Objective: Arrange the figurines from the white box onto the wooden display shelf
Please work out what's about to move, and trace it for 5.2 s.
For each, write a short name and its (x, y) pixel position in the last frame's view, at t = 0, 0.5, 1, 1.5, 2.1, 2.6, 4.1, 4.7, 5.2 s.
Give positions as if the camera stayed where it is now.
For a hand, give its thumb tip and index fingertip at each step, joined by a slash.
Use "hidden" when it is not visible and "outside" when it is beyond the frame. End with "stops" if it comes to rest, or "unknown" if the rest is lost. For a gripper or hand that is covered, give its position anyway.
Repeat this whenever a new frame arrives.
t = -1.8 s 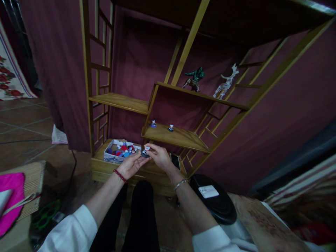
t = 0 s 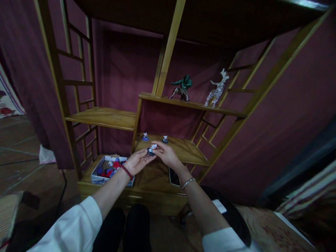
small white cat figurine on dark base: (152, 149) (155, 145) (156, 144) (156, 144) (155, 146) (155, 145) (155, 145) (155, 145) (156, 142)
left hand: (148, 151)/(152, 148) (152, 145)/(153, 145) (155, 145)/(155, 145) (155, 148)/(157, 147) (156, 150)/(154, 147) (156, 150)/(154, 148) (156, 150)/(153, 148) (154, 150)/(154, 148) (154, 148)/(157, 144)
right hand: (153, 152)/(151, 142) (156, 147)/(153, 140) (157, 144)/(155, 140) (157, 146)/(156, 141) (156, 146)/(154, 142) (156, 146)/(155, 143) (156, 147)/(156, 144) (156, 147)/(156, 144) (157, 143)/(156, 140)

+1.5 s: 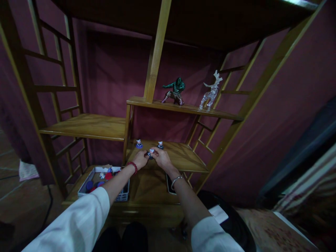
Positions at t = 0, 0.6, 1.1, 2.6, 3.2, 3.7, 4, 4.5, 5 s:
small white cat figurine on dark base: (150, 153) (149, 154) (149, 154) (149, 153) (149, 154) (150, 149) (150, 147) (149, 145) (147, 144)
left hand: (149, 158)/(151, 156) (151, 159)/(148, 156) (150, 159)/(148, 157) (151, 159)/(147, 157) (148, 159)/(148, 157) (147, 157)/(151, 152) (149, 158)/(151, 151) (148, 155)/(150, 151) (142, 153)/(144, 150)
right hand: (151, 154)/(149, 149) (150, 155)/(147, 150) (150, 155)/(148, 151) (150, 156)/(150, 152) (151, 155)/(150, 153) (151, 150)/(150, 148) (152, 148)/(151, 145) (151, 145)/(150, 143) (149, 144)/(149, 143)

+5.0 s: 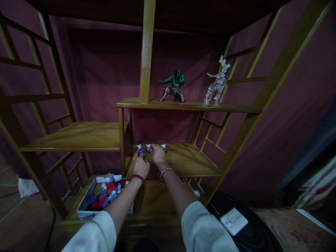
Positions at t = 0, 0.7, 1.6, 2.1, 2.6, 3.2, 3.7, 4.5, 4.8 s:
small white cat figurine in dark outfit: (140, 148) (140, 148) (141, 148) (141, 149) (141, 148) (141, 149) (143, 154) (143, 166) (138, 173)
round blue figurine base: (141, 152) (143, 152) (143, 152) (143, 152) (143, 152) (144, 153) (145, 159) (138, 174) (133, 181)
left hand: (144, 161)/(146, 156) (145, 154)/(136, 144) (143, 153)/(139, 147) (143, 154)/(138, 147) (144, 154)/(138, 146) (144, 154)/(137, 146) (145, 160)/(139, 147) (142, 178)/(137, 159) (134, 189)/(135, 166)
right hand: (150, 149)/(150, 147) (150, 150)/(149, 147) (152, 150)/(152, 148) (154, 149)/(154, 148) (152, 150)/(152, 148) (153, 148)/(153, 143) (150, 150)/(147, 148) (139, 168)/(141, 169) (134, 177)/(137, 178)

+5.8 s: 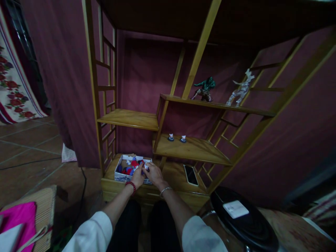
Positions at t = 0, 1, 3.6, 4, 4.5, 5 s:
left hand: (144, 175)/(146, 163) (144, 172)/(146, 166) (132, 168)/(129, 167) (131, 166)/(128, 164) (129, 163)/(127, 163) (135, 164)/(133, 165)

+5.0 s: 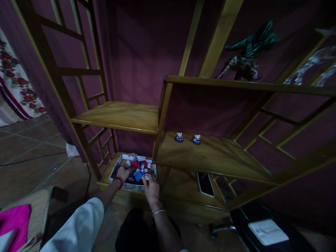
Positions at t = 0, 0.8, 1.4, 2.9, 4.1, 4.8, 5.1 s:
small white cat figurine in dark outfit: (146, 177) (147, 178) (148, 185) (158, 199) (154, 189) stops
round dark figurine base: hidden hidden (136, 182) (147, 204) (147, 194) stops
left hand: (133, 168)/(130, 169) (137, 169)/(137, 172) (138, 179)/(135, 181) (146, 198)/(148, 197) (146, 186)/(148, 188) stops
right hand: (144, 177)/(144, 176) (144, 180)/(144, 175) (147, 187)/(146, 181) (154, 202)/(154, 196) (153, 194)/(151, 188) stops

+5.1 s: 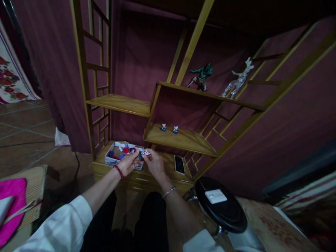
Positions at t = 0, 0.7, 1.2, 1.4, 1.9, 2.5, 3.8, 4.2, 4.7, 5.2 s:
small white cat figurine in dark outfit: (145, 153) (146, 153) (146, 152) (146, 152) (146, 152) (146, 153) (152, 155) (154, 160) (157, 162) (159, 159)
round dark figurine base: (141, 156) (141, 156) (142, 156) (142, 156) (142, 156) (143, 156) (147, 159) (150, 164) (152, 167) (154, 165)
left hand: (140, 151)/(141, 154) (139, 156)/(141, 153) (140, 156)/(142, 154) (141, 155)/(142, 154) (141, 155)/(143, 154) (142, 157)/(145, 152) (148, 164)/(149, 152) (151, 168)/(152, 157) (152, 169)/(154, 163) (153, 168)/(154, 162)
right hand: (145, 156)/(143, 152) (147, 155)/(144, 150) (146, 155)/(143, 150) (146, 155)/(144, 150) (147, 154)/(144, 150) (147, 155)/(145, 150) (151, 158)/(150, 153) (154, 164)/(152, 158) (157, 166)/(154, 159) (158, 163)/(156, 155)

